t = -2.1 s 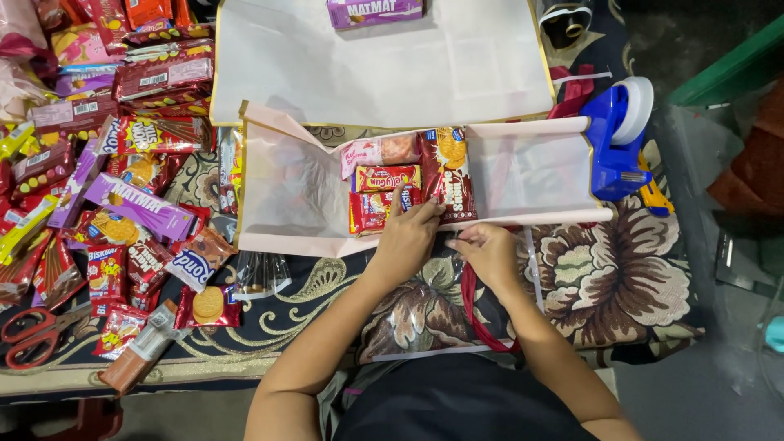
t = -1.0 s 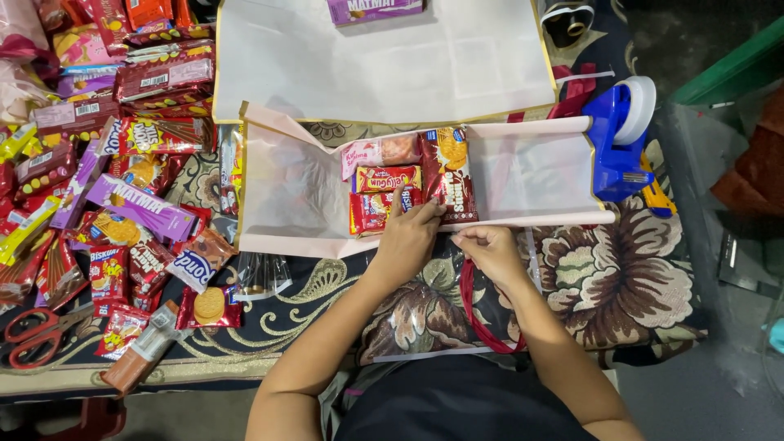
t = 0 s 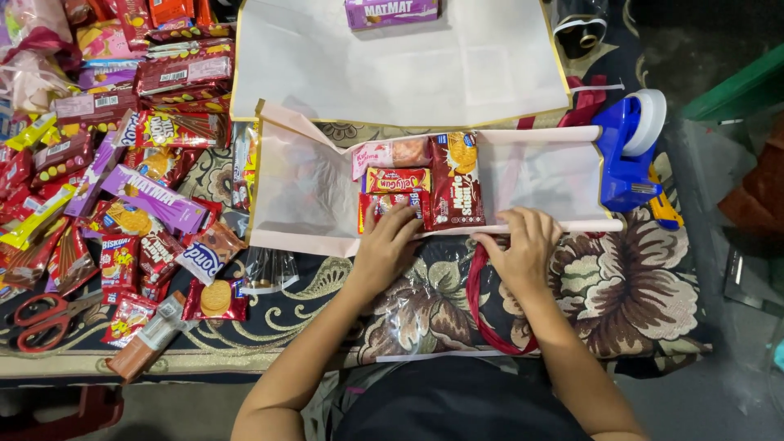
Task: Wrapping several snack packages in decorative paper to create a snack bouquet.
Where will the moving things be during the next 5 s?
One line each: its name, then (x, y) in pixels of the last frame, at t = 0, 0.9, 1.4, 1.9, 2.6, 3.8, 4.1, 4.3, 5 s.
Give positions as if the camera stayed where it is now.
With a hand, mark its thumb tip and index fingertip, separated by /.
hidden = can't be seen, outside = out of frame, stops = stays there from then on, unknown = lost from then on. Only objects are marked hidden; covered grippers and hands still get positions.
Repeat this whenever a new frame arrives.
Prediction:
piece of clear tape: hidden hidden hidden hidden (648, 192) (643, 203) (640, 208) (637, 222) (634, 226)
left hand: (423, 239)/(423, 220) (384, 236)/(378, 241) (381, 235)/(377, 240) (380, 238)/(376, 241) (378, 242)/(379, 233) stops
right hand: (476, 233)/(498, 217) (464, 234)/(472, 215) (407, 234)/(404, 219) (514, 201)/(523, 189) (654, 193)/(660, 195) (660, 210)/(652, 208) (649, 219)/(646, 220) (647, 218)/(644, 224) (649, 219)/(637, 226)

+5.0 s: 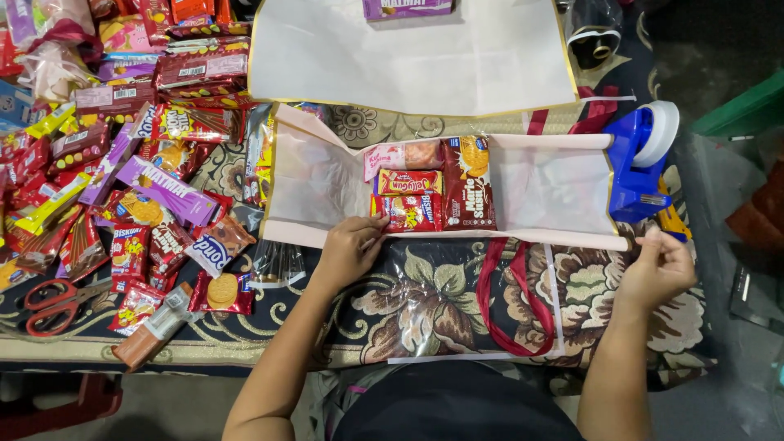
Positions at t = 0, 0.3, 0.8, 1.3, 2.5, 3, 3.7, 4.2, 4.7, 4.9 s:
pink wrapping paper with gold trim: (435, 186) (436, 187) (436, 187) (438, 187) (438, 188) (437, 186) (436, 187) (437, 189) (422, 208) (418, 208)
bundle of red and pink snack packets: (431, 185) (431, 185) (431, 185) (433, 185) (433, 186) (433, 185) (432, 185) (432, 185) (419, 204) (417, 204)
piece of clear tape: (643, 235) (491, 228) (394, 235) (393, 231) (391, 235) hidden hidden hidden hidden hidden
left hand: (385, 237)/(386, 230) (388, 237)/(382, 241) (386, 238)/(383, 240) (385, 237)/(384, 239) (386, 240)/(384, 239) (387, 239)/(386, 239) (398, 195)/(373, 182) (295, 183)/(274, 184) (259, 201)/(240, 195) (372, 183)/(363, 161)
right hand: (658, 229)/(645, 235) (495, 226)/(492, 226) (398, 237)/(398, 236) (397, 234)/(395, 235) (396, 243)/(398, 236) (403, 257)/(402, 254) (485, 206)/(504, 193) (480, 199)/(498, 188) (469, 219)/(484, 210) (496, 186)/(506, 170)

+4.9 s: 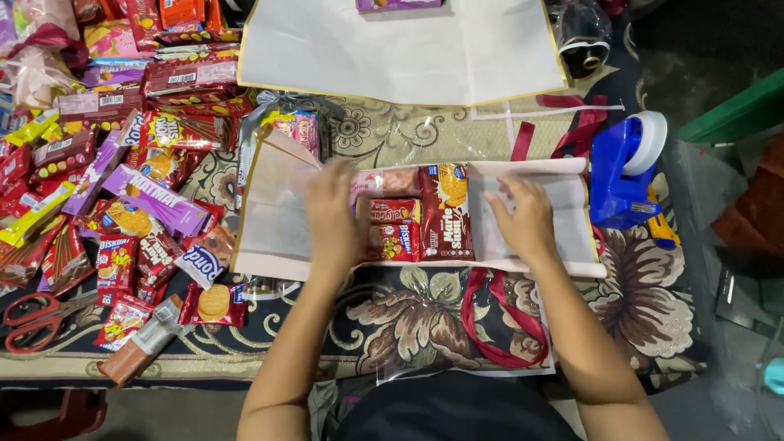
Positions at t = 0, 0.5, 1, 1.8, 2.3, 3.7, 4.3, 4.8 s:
piece of clear tape: hidden hidden hidden hidden hidden hidden (637, 200) (643, 214)
left hand: (365, 193)/(356, 172) (470, 204)/(467, 172) (469, 206)/(468, 172) (471, 203)/(469, 194) (474, 211)/(469, 204) (469, 207)/(469, 195) (469, 203)/(463, 207) (470, 203)/(466, 203)
right hand: (488, 195)/(497, 179) (486, 176)/(486, 164) (484, 185)/(484, 191) (476, 213)/(473, 210) (482, 221)/(481, 217) (488, 217)/(488, 196) (640, 195)/(649, 200) (655, 204)/(651, 209)

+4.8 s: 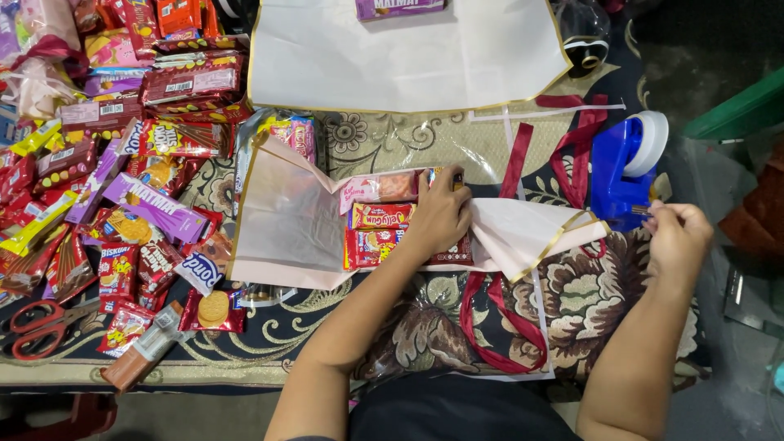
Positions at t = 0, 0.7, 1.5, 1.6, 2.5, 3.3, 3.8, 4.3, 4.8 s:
piece of clear tape: (647, 214) (624, 233) (534, 191) (488, 189) (463, 181) (465, 181) (469, 184) hidden hidden
left hand: (468, 206)/(464, 205) (467, 207)/(464, 206) (467, 211)/(468, 204) (468, 212)/(469, 204) (468, 211)/(468, 205) (468, 212)/(469, 206) (469, 211)/(471, 204) (471, 222)/(477, 199) (472, 227)/(476, 216)
right hand: (659, 204)/(654, 209) (637, 232)/(637, 234) (537, 190)/(536, 188) (494, 191)/(494, 186) (464, 183)/(477, 191) (470, 192)/(464, 170) (478, 192)/(470, 187) (493, 252)/(492, 235) (507, 234)/(510, 232)

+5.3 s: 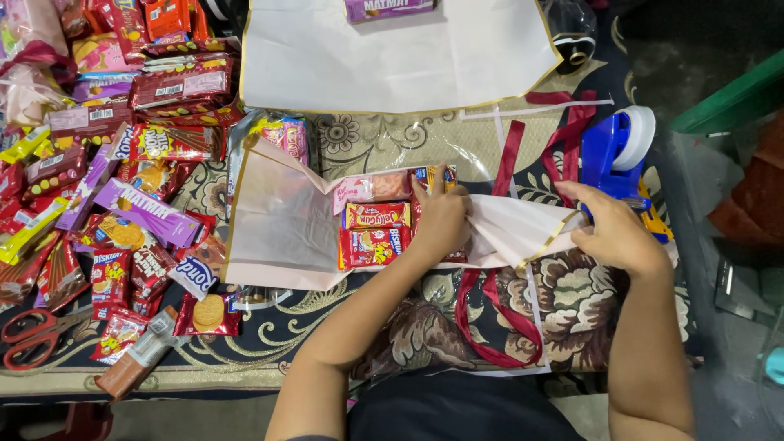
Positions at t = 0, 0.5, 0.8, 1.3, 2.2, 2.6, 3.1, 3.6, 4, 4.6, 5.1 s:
left hand: (449, 220)/(467, 220) (462, 221)/(468, 215) (470, 216)/(471, 210) (471, 212)/(471, 208) (475, 213)/(470, 210) (467, 217)/(468, 209) (470, 216)/(469, 209) (471, 215)/(469, 210) (473, 228)/(468, 215) (476, 236)/(469, 215) (473, 216)/(474, 212)
right hand: (583, 232)/(556, 182) (576, 234)/(558, 221) (568, 235)/(561, 221) (544, 231)/(514, 217) (473, 249)/(467, 235) (474, 241)/(470, 224) (481, 266)/(474, 247) (478, 248)/(483, 252) (475, 227)/(480, 229) (482, 259)/(481, 248) (499, 278)/(491, 252)

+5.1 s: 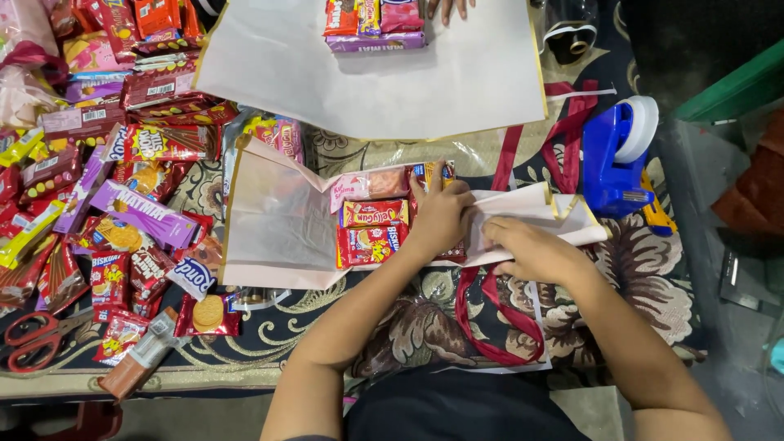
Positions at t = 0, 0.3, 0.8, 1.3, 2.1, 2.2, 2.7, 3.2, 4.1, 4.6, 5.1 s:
left hand: (472, 211)/(473, 208) (473, 211)/(474, 206) (473, 212)/(474, 207) (469, 212)/(473, 208) (464, 230)/(467, 209) (464, 228)/(466, 210) (464, 216)/(464, 211) stops
right hand: (498, 274)/(490, 248) (513, 256)/(488, 243) (500, 249)/(480, 241) (477, 228)/(481, 220) (479, 214)/(481, 214) (479, 209)/(480, 214) (480, 205)/(482, 199) (529, 196)/(555, 172) (482, 229)/(492, 212) (473, 234)/(477, 228) (469, 229)/(471, 222)

